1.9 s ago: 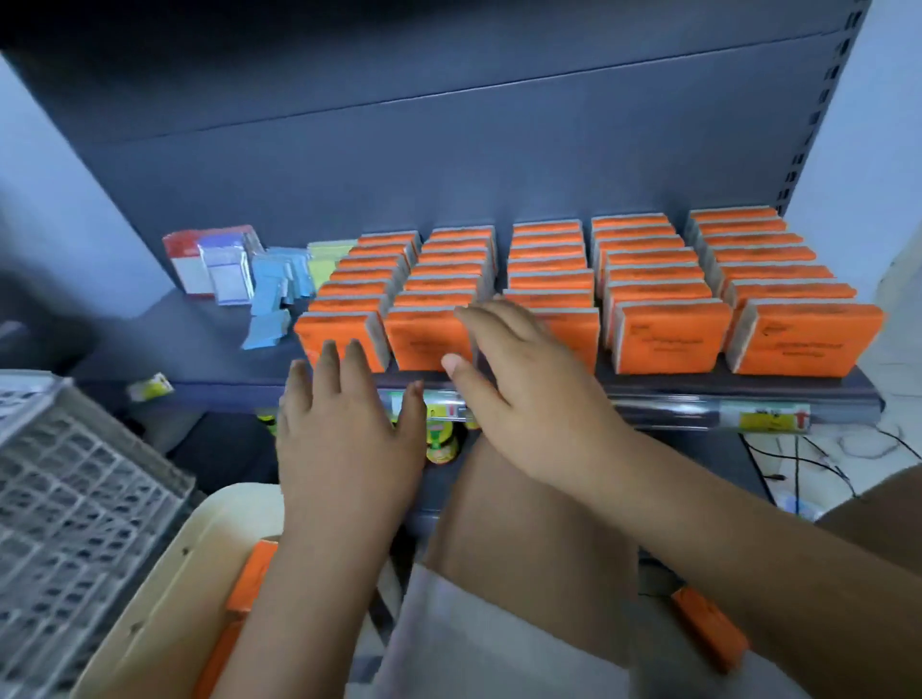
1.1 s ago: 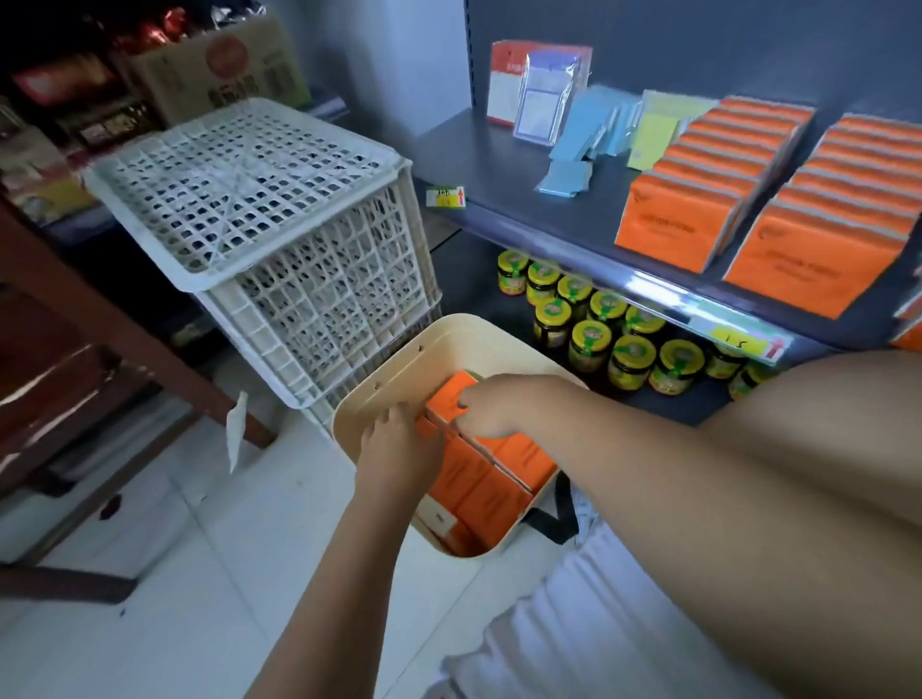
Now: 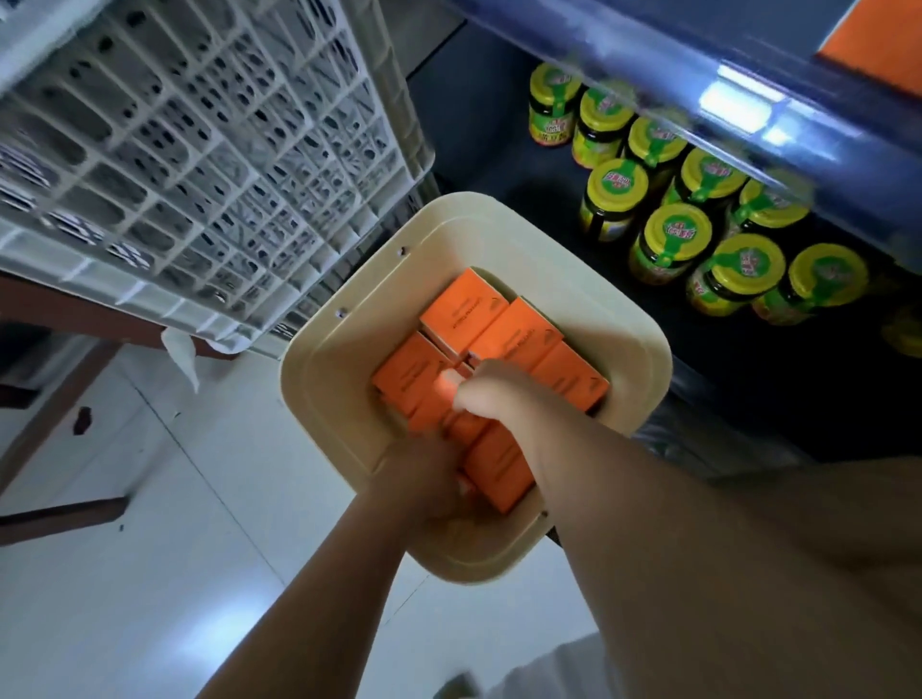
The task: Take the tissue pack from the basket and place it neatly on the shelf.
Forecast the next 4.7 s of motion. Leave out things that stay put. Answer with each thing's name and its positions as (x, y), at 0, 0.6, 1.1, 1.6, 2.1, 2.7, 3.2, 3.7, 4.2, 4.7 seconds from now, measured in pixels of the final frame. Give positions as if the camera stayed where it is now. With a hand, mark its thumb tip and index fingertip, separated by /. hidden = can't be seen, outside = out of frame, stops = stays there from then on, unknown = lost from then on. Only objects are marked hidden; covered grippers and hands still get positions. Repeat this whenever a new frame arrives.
orange tissue pack: (444, 401) (442, 260) (594, 146) hidden hidden hidden hidden hidden hidden hidden
orange tissue pack: (458, 483) (453, 393) (515, 363) outside hidden hidden hidden hidden hidden hidden
left hand: (476, 489)/(471, 436) (427, 357)/(400, 386) (445, 360)/(463, 366) outside/(916, 127) unknown
right hand: (455, 395)/(476, 388) (458, 246)/(464, 250) (635, 54)/(597, 114) unknown

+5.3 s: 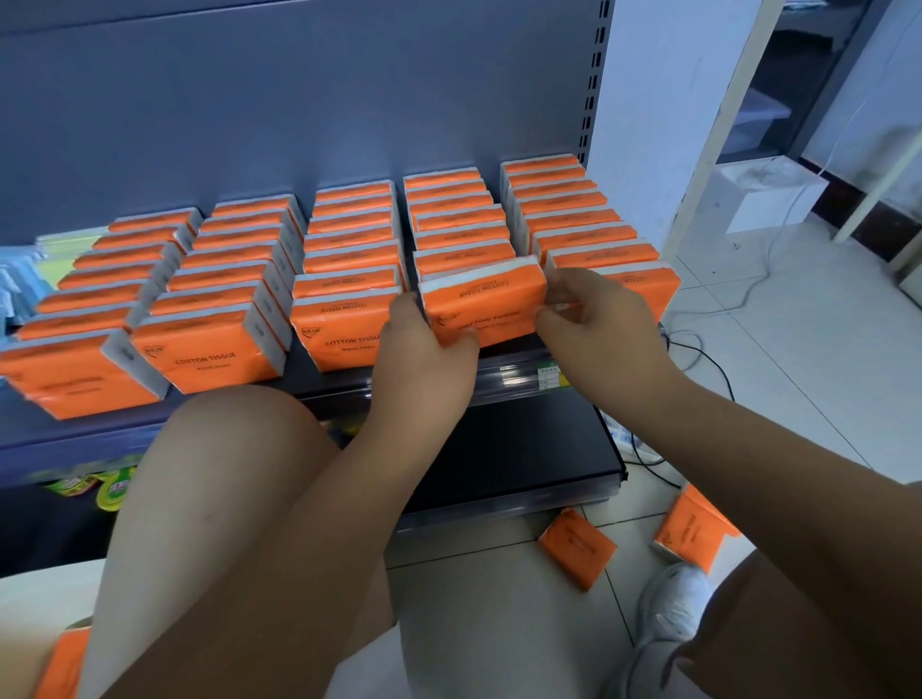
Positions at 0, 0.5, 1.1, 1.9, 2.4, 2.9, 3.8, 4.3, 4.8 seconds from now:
orange tissue pack: (484, 303) (481, 316) (480, 320) (436, 334) stops
orange tissue pack: hidden hidden hidden hidden hidden (121, 656) (121, 656) (86, 650) (42, 641)
orange tissue pack: hidden hidden hidden hidden hidden (49, 682) (49, 682) (54, 658) outside
left hand: (470, 324)/(449, 299) (465, 329)/(445, 306) (457, 334)/(450, 329) (379, 304)/(336, 260) outside outside outside (43, 683)/outside outside
right hand: (549, 305)/(529, 291) (517, 346)/(513, 326) (519, 346)/(516, 339) (435, 287)/(442, 234) outside outside (131, 658)/(158, 638) unknown

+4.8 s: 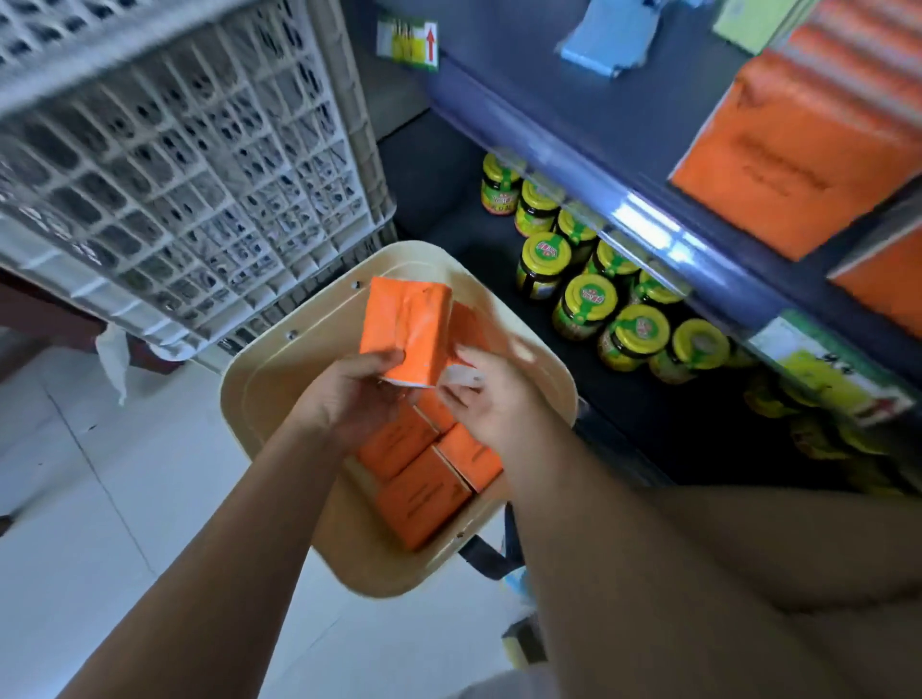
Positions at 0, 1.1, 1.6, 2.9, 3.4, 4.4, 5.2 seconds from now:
orange tissue pack: (464, 350) outside outside (903, 282) outside stops
orange tissue pack: (405, 331) (875, 289) (852, 225) (751, 212) (747, 157) (785, 159) (774, 188)
left hand: (402, 362)/(412, 354) (909, 325)/(813, 235) (892, 207)/(827, 157) (723, 248)/(712, 213) (692, 193)/(675, 125) (733, 7)/(746, 83) (437, 320)/(438, 315)
right hand: (455, 351)/(452, 352) outside outside outside outside (753, 286)/(904, 163) (568, 336)/(588, 312)

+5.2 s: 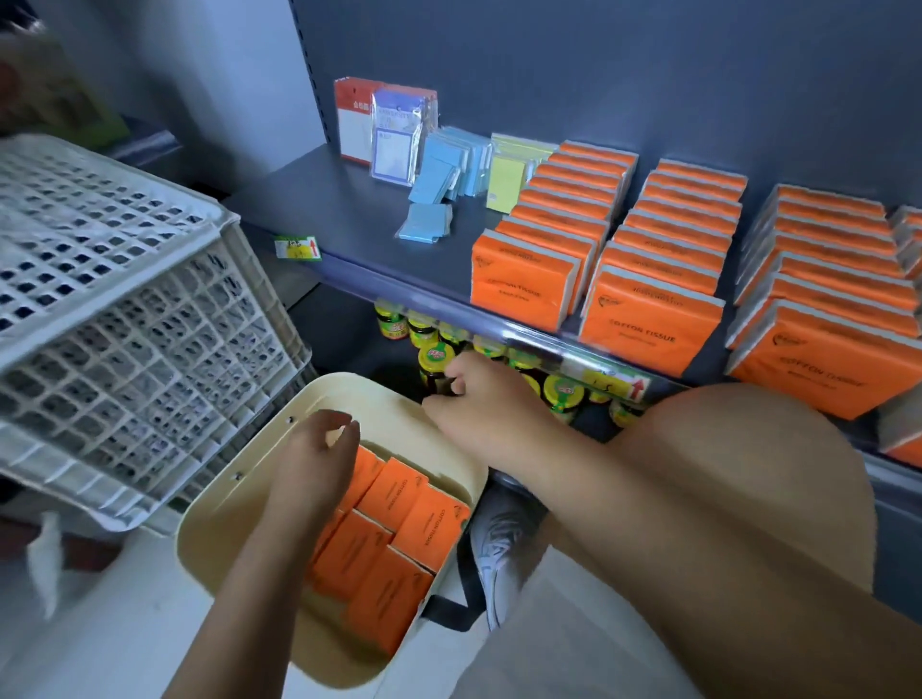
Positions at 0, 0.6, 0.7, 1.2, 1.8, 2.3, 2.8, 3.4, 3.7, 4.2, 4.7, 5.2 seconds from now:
orange tissue pack: (431, 526) (431, 526) (431, 526) (415, 538) (360, 494) (348, 363) (658, 168) outside outside outside outside outside
orange tissue pack: (388, 597) (388, 597) (388, 597) (384, 608) (384, 580) (366, 434) (473, 231) outside outside outside (896, 201) (872, 210)
left hand: (353, 421)/(354, 419) (372, 568)/(369, 571) (368, 569)/(363, 566) (386, 581)/(385, 575) (373, 549)/(353, 540) (351, 436)/(350, 420) (525, 251)/(509, 189) outside outside outside outside outside
right hand: (426, 396)/(441, 381) (432, 501)/(434, 512) (437, 495)/(435, 502) (424, 520)/(431, 516) (367, 504)/(369, 488) (368, 373)/(369, 347) (654, 223)/(635, 175) outside outside outside outside outside

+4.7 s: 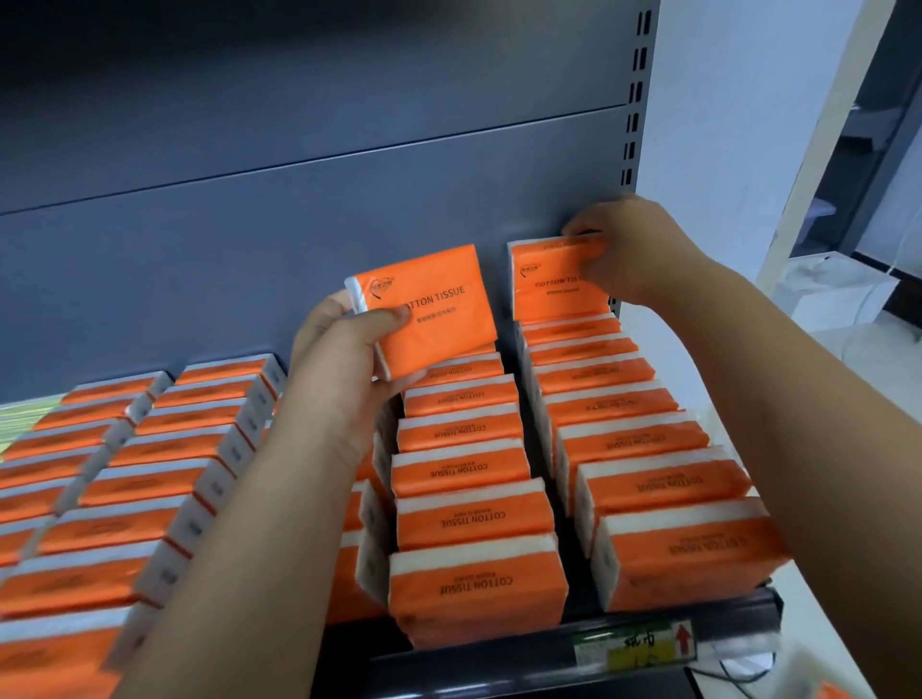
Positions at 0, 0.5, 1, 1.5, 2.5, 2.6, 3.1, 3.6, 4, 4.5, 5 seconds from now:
orange tissue pack: (424, 310) (420, 317) (431, 283) (432, 296) stops
left hand: (405, 314)/(392, 288) (399, 322)/(388, 296) (418, 289)/(376, 273) (378, 260)/(395, 288) (300, 307)/(277, 292) (232, 333)/(206, 310) outside outside outside outside outside
right hand: (603, 249)/(567, 243) (604, 247)/(569, 203) (466, 243)/(475, 245) (453, 260)/(459, 264) (330, 309)/(359, 293) (267, 332)/(304, 311) outside outside outside outside outside

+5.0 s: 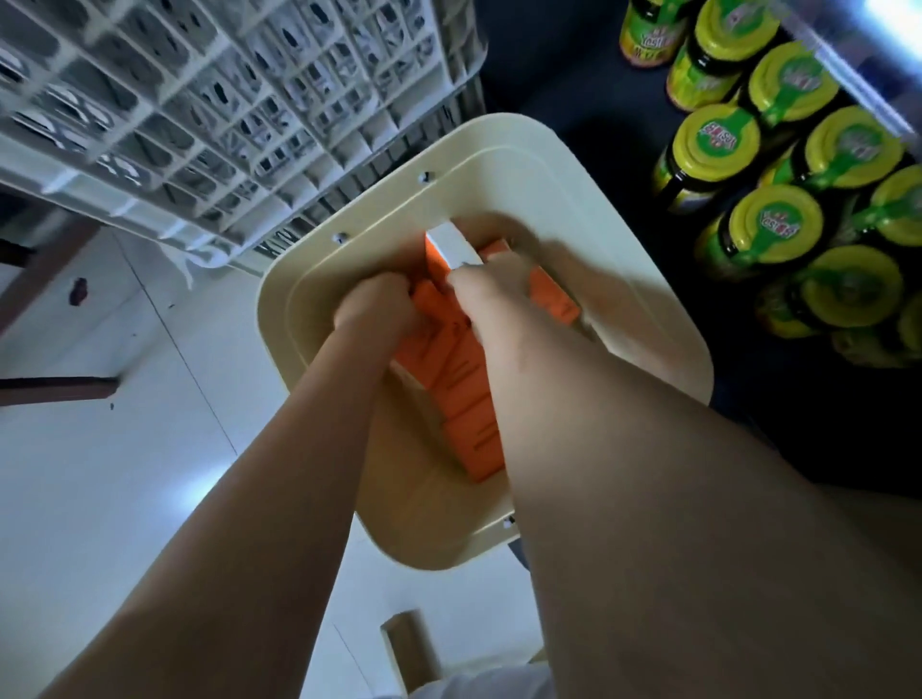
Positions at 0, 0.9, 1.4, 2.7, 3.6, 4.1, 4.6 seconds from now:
orange tissue pack: (454, 257) (586, 188) hidden hidden hidden hidden hidden
orange tissue pack: (428, 331) (415, 300) hidden hidden hidden hidden hidden
left hand: (432, 313)/(416, 306) (399, 286)/(401, 243) unknown
right hand: (432, 278)/(453, 275) (604, 218)/(583, 149) unknown

